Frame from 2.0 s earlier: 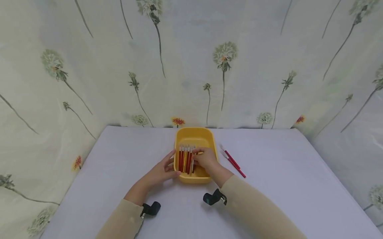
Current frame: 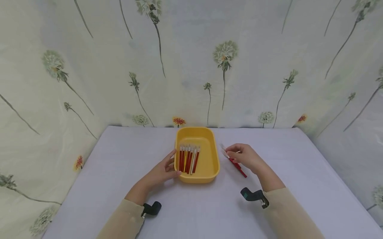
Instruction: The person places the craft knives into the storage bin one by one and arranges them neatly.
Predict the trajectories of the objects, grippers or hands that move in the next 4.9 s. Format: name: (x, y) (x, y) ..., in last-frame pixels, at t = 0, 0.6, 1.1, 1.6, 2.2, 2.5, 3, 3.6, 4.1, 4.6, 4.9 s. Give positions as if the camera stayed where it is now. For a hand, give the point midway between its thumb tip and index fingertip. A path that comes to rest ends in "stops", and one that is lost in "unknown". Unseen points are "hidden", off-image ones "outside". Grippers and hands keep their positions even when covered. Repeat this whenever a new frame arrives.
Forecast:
red craft knife with clear cap: (232, 158) (232, 158) (232, 157) (234, 157) (239, 158) (240, 157) (228, 152) (213, 151) (200, 152) (198, 157) (198, 157)
right hand: (233, 150) (235, 149) (234, 152) (237, 154) (241, 154) (243, 152) (233, 146) (218, 147) (206, 149) (205, 151) (205, 152)

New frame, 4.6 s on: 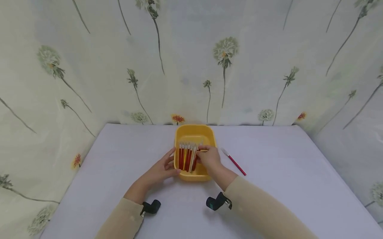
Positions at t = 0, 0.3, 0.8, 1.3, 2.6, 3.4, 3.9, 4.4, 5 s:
red craft knife with clear cap: (198, 155) (198, 156) (199, 155) (201, 158) (206, 158) stops
right hand: (204, 149) (205, 151) (206, 150) (206, 149) (233, 146) (236, 153) (236, 156) (236, 157) (239, 157)

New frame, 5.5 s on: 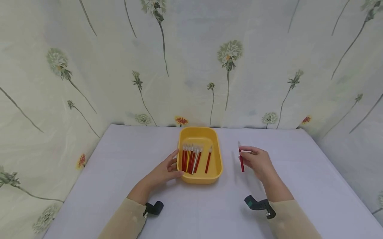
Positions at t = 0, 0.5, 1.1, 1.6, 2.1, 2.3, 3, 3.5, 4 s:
red craft knife with clear cap: (241, 157) (222, 152) (202, 153) (201, 156) (202, 156) (202, 156) (203, 156) (203, 161) (204, 161)
right hand: (245, 148) (228, 145) (209, 148) (208, 151) (209, 151) (209, 151) (211, 151) (210, 149) (213, 143)

